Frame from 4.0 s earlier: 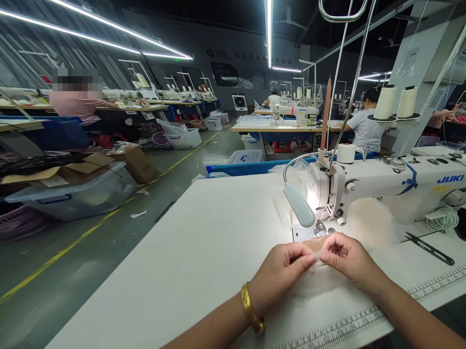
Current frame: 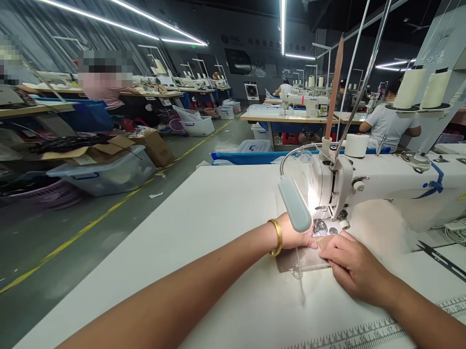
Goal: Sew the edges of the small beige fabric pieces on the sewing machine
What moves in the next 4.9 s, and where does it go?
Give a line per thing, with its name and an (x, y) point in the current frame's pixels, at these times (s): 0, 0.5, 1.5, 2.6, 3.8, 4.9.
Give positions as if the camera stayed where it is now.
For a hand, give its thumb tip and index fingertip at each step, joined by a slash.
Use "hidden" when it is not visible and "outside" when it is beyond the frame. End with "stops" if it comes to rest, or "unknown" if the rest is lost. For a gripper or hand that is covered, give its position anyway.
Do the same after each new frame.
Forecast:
sheer beige fabric piece: (308, 255) (315, 250) (312, 244) (313, 239) (315, 235) (315, 230)
left hand: (313, 246)/(302, 238) (314, 253)/(310, 253) (313, 250)/(312, 240) (307, 243)/(305, 257) (306, 240)/(307, 254) (304, 234)/(303, 244)
right hand: (335, 260)/(320, 264) (331, 259)/(320, 265) (329, 256)/(314, 255) (328, 252)/(317, 254) (327, 253)/(323, 263) (330, 243)/(323, 226)

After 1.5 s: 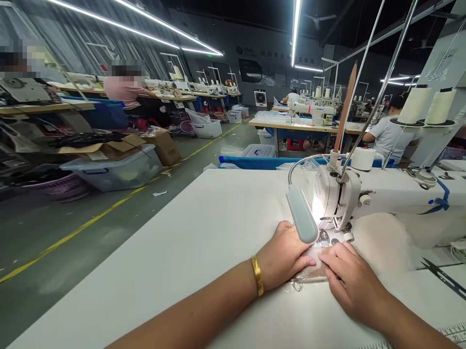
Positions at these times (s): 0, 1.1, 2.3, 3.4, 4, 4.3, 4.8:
sheer beige fabric piece: (315, 254) (317, 250) (318, 246) (319, 240) hidden hidden hidden
left hand: (316, 260)/(314, 250) (310, 253)/(308, 268) (309, 250)/(309, 264) (307, 243)/(306, 254) (304, 245)/(297, 245) (310, 245)/(310, 252) (326, 265)/(331, 275)
right hand: (332, 268)/(317, 266) (331, 264)/(319, 265) (330, 265)/(325, 275) (333, 254)/(326, 237) (333, 286)/(319, 286) (378, 292)/(363, 278) (415, 272)/(405, 275)

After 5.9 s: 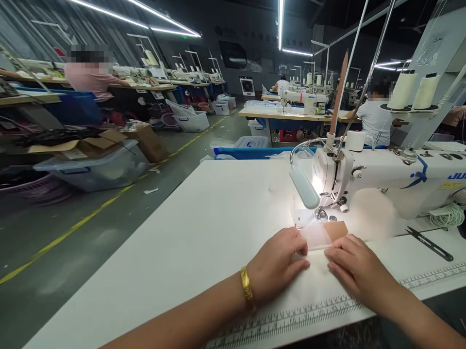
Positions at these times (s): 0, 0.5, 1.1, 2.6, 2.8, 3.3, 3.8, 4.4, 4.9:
sheer beige fabric piece: (315, 248) (316, 246) (307, 242) (307, 240) (305, 240) (307, 237) (312, 233) (313, 229) (313, 228)
left hand: (305, 259)/(303, 259) (302, 244)/(298, 254) (303, 236)/(298, 241) (309, 237)/(297, 243) (304, 236)/(295, 241) (313, 231)/(306, 227) (306, 221)/(306, 228) (316, 225)/(313, 222) (315, 227)/(313, 223)
right hand: (334, 261)/(327, 261) (331, 264)/(333, 276) (309, 242)/(313, 246) (317, 242)/(322, 250) (311, 260)/(319, 269) (329, 237)/(330, 244) (328, 239)/(318, 244) (326, 237)/(314, 238) (326, 237)/(319, 244)

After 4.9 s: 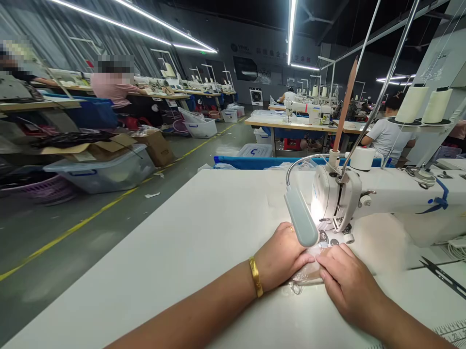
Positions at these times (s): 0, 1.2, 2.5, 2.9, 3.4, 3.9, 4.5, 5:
sheer beige fabric piece: (313, 256) (316, 250) (318, 249) (317, 246) (316, 242) hidden hidden hidden
sheer beige fabric piece: hidden hidden hidden hidden hidden (337, 299) (339, 283) (340, 288)
left hand: (316, 255)/(313, 249) (311, 255)/(310, 268) (310, 254)/(312, 265) (309, 245)/(311, 256) (309, 244)/(307, 246) (317, 251)/(322, 258) (307, 280)/(311, 298) (318, 285)/(317, 297)
right hand: (328, 270)/(320, 278) (330, 263)/(316, 260) (331, 263)/(316, 261) (330, 256)/(320, 253) (334, 259)/(324, 250) (370, 318)/(357, 296) (382, 347)/(361, 326) (371, 342)/(356, 343)

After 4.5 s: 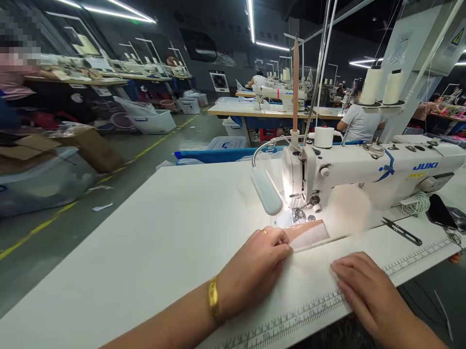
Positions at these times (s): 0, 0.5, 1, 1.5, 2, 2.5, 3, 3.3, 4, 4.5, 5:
sheer beige fabric piece: (312, 249) (312, 253) (312, 268) (280, 299) (294, 284) (284, 284) (289, 252) (292, 254) (295, 246) stops
left hand: (282, 252)/(288, 265) (293, 254)/(293, 264) (305, 267)/(298, 270) (257, 300)/(260, 309) (276, 276)/(280, 270) (278, 257)/(271, 272) (286, 234)/(272, 255) (291, 241)/(286, 247) (290, 237)/(285, 248) (292, 237)/(287, 247) (291, 236)/(281, 251)
right hand: (343, 285)/(327, 275) (336, 285)/(325, 289) unknown

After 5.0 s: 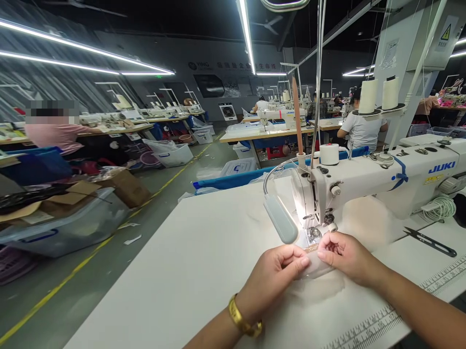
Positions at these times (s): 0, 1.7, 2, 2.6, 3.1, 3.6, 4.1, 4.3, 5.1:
sheer beige fabric piece: (318, 270) (304, 262) (311, 259) (307, 255) (308, 254) (310, 250) (309, 246) stops
left hand: (312, 258)/(303, 275) (301, 246)/(297, 246) (307, 259)/(304, 265) (313, 259)/(310, 244) (313, 257)/(309, 247) (309, 257)/(306, 263) (305, 251)/(304, 263) (305, 250)/(305, 266) (304, 248)/(308, 261)
right hand: (318, 255)/(320, 257) (331, 263)/(317, 269) (329, 263)/(317, 269) (327, 259)/(313, 261) (327, 257)/(312, 258) (324, 254)/(316, 259) (325, 259)/(314, 265) (326, 261)/(321, 273) (324, 257)/(309, 256)

